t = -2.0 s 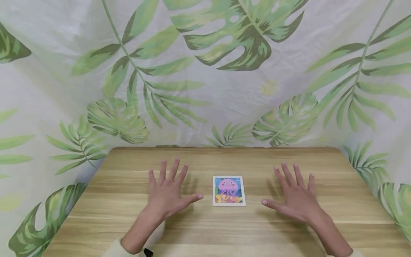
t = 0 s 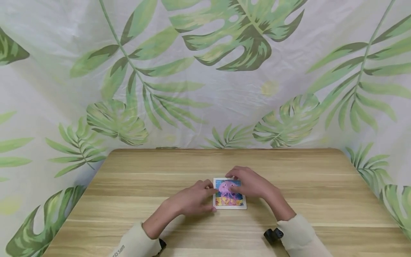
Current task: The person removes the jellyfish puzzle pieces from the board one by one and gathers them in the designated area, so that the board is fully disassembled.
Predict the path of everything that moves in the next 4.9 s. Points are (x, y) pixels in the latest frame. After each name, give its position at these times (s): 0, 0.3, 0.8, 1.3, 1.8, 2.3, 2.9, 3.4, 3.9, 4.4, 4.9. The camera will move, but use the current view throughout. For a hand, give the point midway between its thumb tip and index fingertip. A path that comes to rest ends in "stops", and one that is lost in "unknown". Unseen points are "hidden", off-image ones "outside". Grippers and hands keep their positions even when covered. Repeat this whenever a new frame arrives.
right hand: (220, 182) (218, 181) (216, 183) (216, 183) (215, 183) stops

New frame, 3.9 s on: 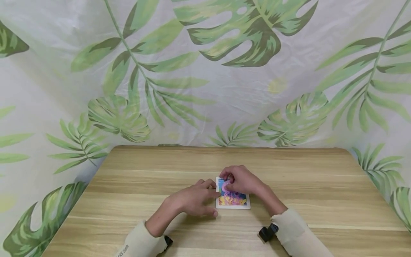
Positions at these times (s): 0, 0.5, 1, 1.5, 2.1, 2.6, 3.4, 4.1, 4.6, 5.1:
blue and pink corner puzzle piece: (223, 183) (223, 183) (223, 183) (223, 182) (227, 180) (240, 182) (261, 184) stops
right hand: (215, 182) (215, 182) (215, 182) (216, 181) (221, 176) (233, 178) (252, 180) stops

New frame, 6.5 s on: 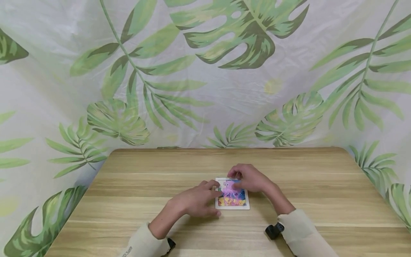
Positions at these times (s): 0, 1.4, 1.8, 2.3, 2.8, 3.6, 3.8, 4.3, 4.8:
pink jellyfish face puzzle piece: (230, 183) (230, 184) (230, 184) (229, 184) (230, 183) (231, 184) (233, 185) (246, 186) (260, 186)
right hand: (223, 181) (222, 183) (223, 184) (223, 182) (223, 180) (224, 180) (226, 181) (239, 182) (252, 182)

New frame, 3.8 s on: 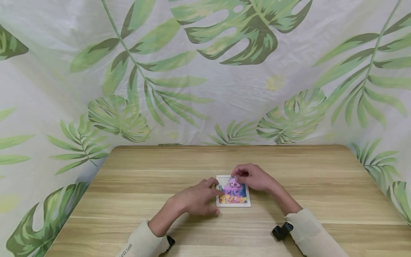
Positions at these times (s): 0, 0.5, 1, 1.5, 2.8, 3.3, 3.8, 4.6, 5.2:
pink jellyfish face puzzle piece: (234, 182) (247, 183) (261, 183) (273, 183) (271, 181) (270, 182) (269, 181) (268, 182) hidden
right hand: (227, 178) (240, 179) (253, 179) (264, 179) (263, 178) (263, 178) (262, 179) (260, 177) (248, 178)

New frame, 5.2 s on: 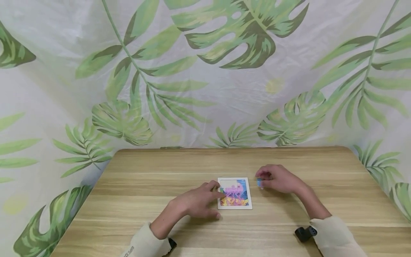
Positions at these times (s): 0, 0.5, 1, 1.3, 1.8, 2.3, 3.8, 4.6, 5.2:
right hand: (249, 180) (243, 180) (236, 180) (233, 182) stops

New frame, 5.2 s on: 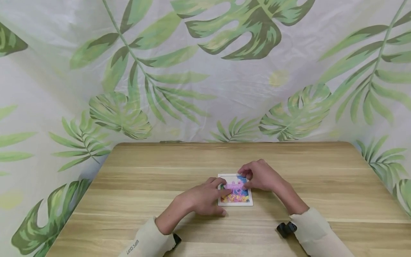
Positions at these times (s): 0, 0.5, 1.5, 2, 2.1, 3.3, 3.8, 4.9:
blue and pink corner puzzle piece: (242, 179) (242, 179) (242, 178) (246, 179) (248, 180) (285, 181) (288, 181) (283, 179)
right hand: (233, 180) (233, 180) (235, 176) (238, 175) (240, 175) (274, 177) stops

